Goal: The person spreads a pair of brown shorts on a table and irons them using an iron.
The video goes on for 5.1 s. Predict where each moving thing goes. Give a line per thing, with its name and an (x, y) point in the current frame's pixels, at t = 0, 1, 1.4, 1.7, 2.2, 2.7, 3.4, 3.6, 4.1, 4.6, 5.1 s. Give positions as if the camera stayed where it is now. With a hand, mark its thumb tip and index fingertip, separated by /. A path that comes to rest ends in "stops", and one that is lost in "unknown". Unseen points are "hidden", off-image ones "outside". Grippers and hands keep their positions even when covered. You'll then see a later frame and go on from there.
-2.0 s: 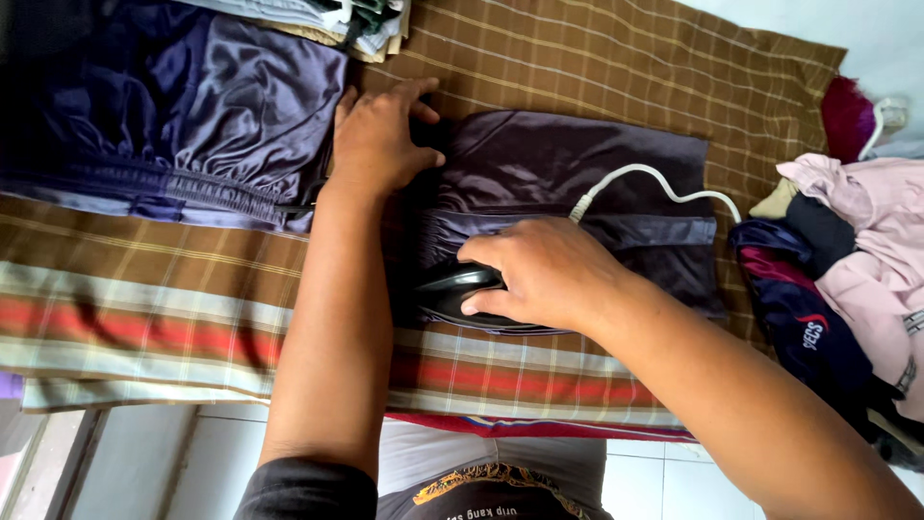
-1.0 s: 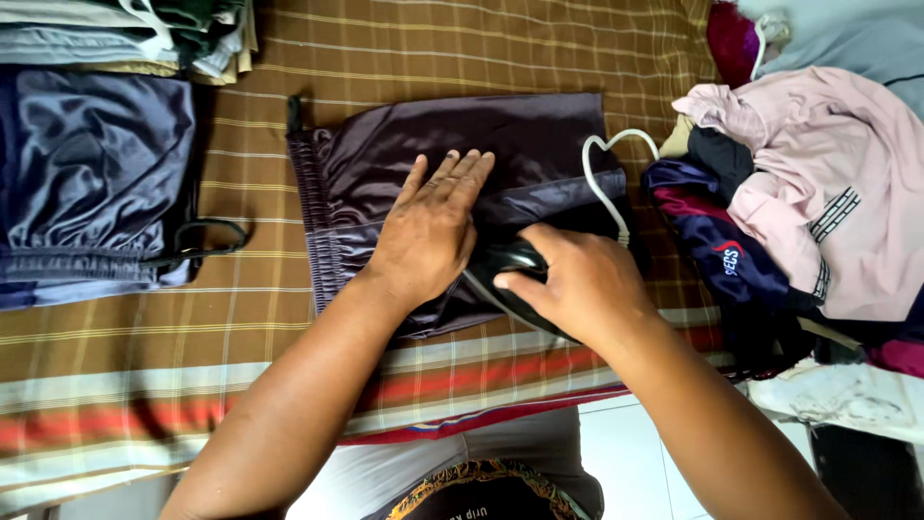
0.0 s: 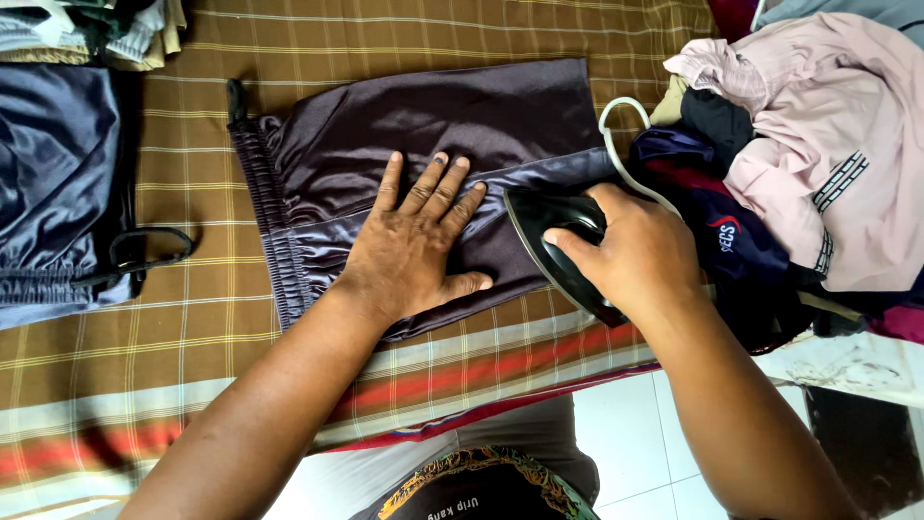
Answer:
black clothes iron: (575, 248) (590, 171) (594, 134) (600, 132) (607, 143) (613, 189) (574, 264) (597, 243) (630, 221) (652, 172) (686, 162)
left hand: (498, 289)/(479, 189) (493, 281)/(483, 184) (492, 279)/(481, 184) (492, 282)/(483, 185) (489, 281)/(480, 185) (492, 281)/(482, 185) (485, 242)/(482, 185) (519, 280)/(509, 212) (534, 290)/(531, 283) (535, 268)/(531, 265) (505, 219)/(503, 225)
right hand: (552, 238)/(583, 204) (568, 135)/(618, 115) (570, 101)/(619, 84) (576, 90)/(624, 74) (586, 108)/(634, 91) (597, 155)/(640, 135) (554, 274)/(550, 235) (570, 237)/(587, 208) (618, 201)/(648, 178) (635, 132)/(684, 115) (669, 121)/(729, 97)

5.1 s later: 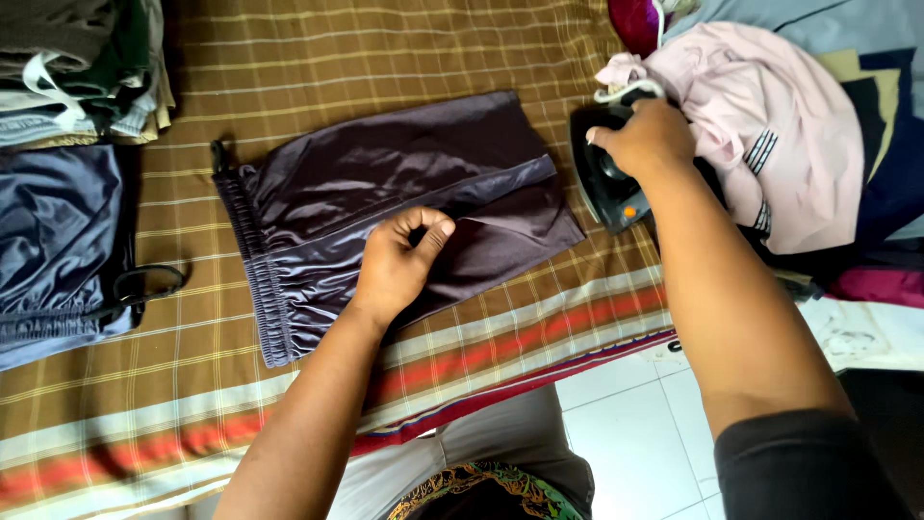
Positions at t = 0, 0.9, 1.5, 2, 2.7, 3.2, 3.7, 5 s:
black clothes iron: (614, 163) (571, 191) (550, 203) (552, 204) (553, 211) (550, 225) (524, 225) (524, 224)
left hand: (450, 225)/(451, 232) (377, 184)/(384, 192) (371, 186)/(380, 192) (382, 188)/(386, 191) (531, 320)/(499, 248) (529, 330)/(492, 255) (520, 340)/(484, 267) (521, 346)/(481, 273)
right hand: (589, 131)/(638, 105) (567, 152)/(591, 149) (534, 167)/(562, 160) (536, 167)/(566, 158) (528, 198)/(543, 180) (538, 228)/(534, 197) (509, 233)/(502, 202) (515, 201)/(520, 184)

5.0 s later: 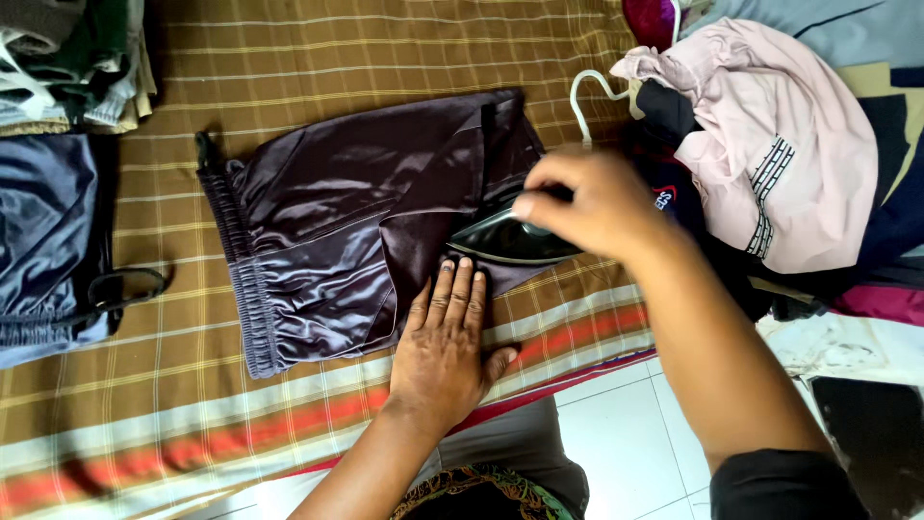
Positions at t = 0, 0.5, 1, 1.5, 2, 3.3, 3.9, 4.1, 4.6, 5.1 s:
black clothes iron: (527, 231) (522, 238) (500, 258) (459, 283) (405, 315) (559, 233) (540, 192) (523, 156) (532, 183) (519, 171)
dark brown satin shorts: (377, 228) (377, 228) (377, 228) (377, 228) (377, 228) (377, 228) (388, 221) (402, 221) (397, 229) (396, 225)
left hand: (519, 356)/(480, 278) (514, 361)/(479, 288) (456, 385)/(405, 315) (383, 388)/(353, 345) (320, 394)/(320, 334) (446, 377)/(417, 326) (434, 186)/(427, 170) (436, 219)/(420, 218) (393, 193)/(354, 175) (391, 191)/(351, 138)
right hand: (519, 206)/(524, 187) (506, 236)/(546, 217) (481, 254)/(522, 233) (430, 291)/(464, 257) (371, 332)/(414, 290) (545, 198)/(595, 210) (525, 135)/(557, 136) (510, 100)/(545, 103) (506, 122)/(540, 134) (487, 140)/(524, 146)

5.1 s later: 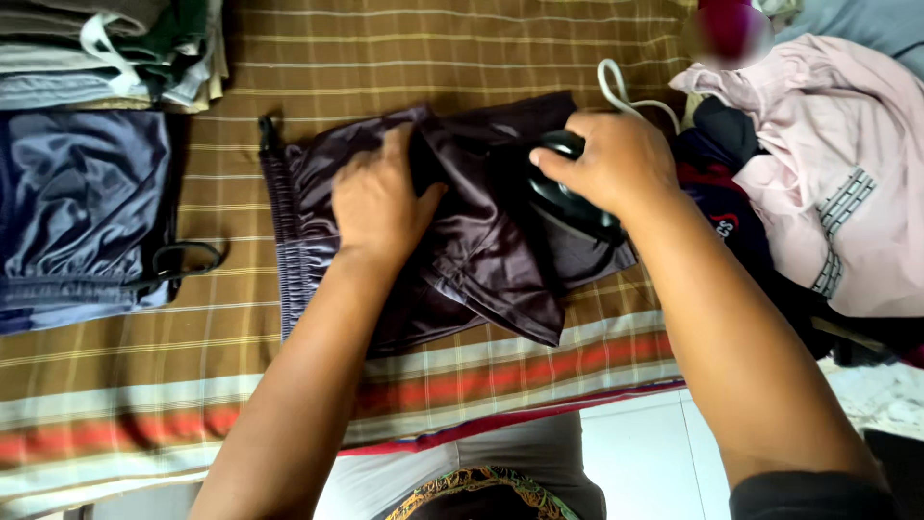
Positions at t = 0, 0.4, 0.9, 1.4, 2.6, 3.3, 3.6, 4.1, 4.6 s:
black clothes iron: (570, 185) (558, 169) (543, 175) (510, 156) (452, 153) (377, 135) (354, 131) (461, 130) (536, 111)
dark brown satin shorts: (440, 228) (447, 233) (442, 236) (431, 234) stops
left hand: (439, 194)/(406, 139) (481, 288)/(488, 247) (375, 165)/(357, 132) (334, 161)/(325, 145) (330, 185)/(320, 138) (306, 159)/(302, 118) (244, 129)/(254, 88) (417, 196)/(402, 127) (416, 215)/(429, 171)
right hand: (541, 152)/(578, 160) (531, 153)/(565, 142) (522, 169)/(547, 157) (490, 142)/(518, 138) (442, 156)/(465, 133) (357, 134)/(385, 115) (315, 137)/(361, 115) (425, 121)/(465, 105) (506, 78)/(547, 51)

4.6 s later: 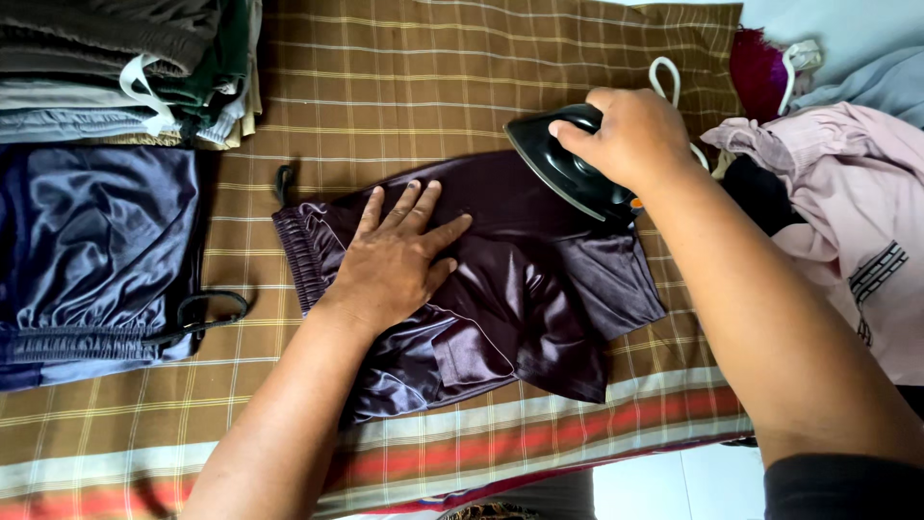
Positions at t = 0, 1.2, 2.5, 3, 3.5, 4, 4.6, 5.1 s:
black clothes iron: (580, 162) (636, 123) (646, 127) (646, 127) (637, 123) (629, 129) (564, 297) (626, 244)
left hand: (454, 263)/(468, 217) (455, 254)/(458, 206) (391, 186)/(386, 164) (382, 195)/(369, 171) (454, 246)/(452, 188) (470, 279)/(451, 196) (466, 280)/(450, 197) (462, 286)/(446, 202)
right hand: (553, 127)/(593, 101) (627, 67)/(669, 71) (482, 277)/(496, 216) (522, 214)/(543, 163) (633, 98)/(681, 47) (650, 97)/(666, 41) (584, 250)/(569, 205) (635, 199)/(646, 166)

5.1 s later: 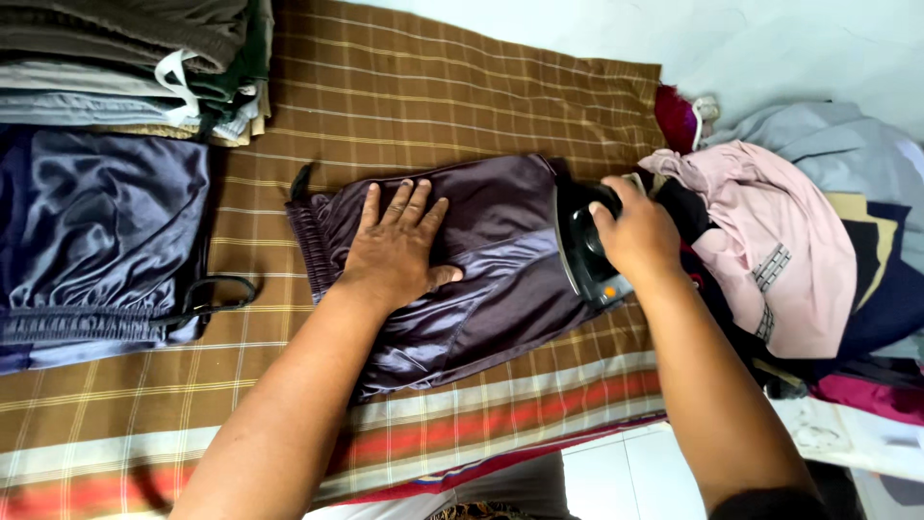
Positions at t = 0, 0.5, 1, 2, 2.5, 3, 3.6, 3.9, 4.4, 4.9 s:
black clothes iron: (595, 240) (569, 195) (602, 257) (534, 334) (474, 362) (431, 374) (483, 300) (436, 276) (408, 236) (562, 188)
left hand: (459, 276)/(443, 204) (498, 335)/(495, 252) (493, 341)/(490, 254) (463, 332)/(441, 265) (324, 274)/(372, 229) (299, 278)/(372, 224) (418, 315)/(406, 258) (392, 319)/(331, 248) (412, 323)/(369, 263) (413, 319)/(375, 257)
right hand: (598, 206)/(604, 181) (565, 161)/(579, 141) (597, 230)/(613, 210) (520, 344)/(511, 311) (463, 368)/(449, 332) (420, 386)/(403, 346) (464, 279)/(487, 243) (420, 263)/(433, 226) (374, 213)/(398, 190) (539, 158)/(571, 156)

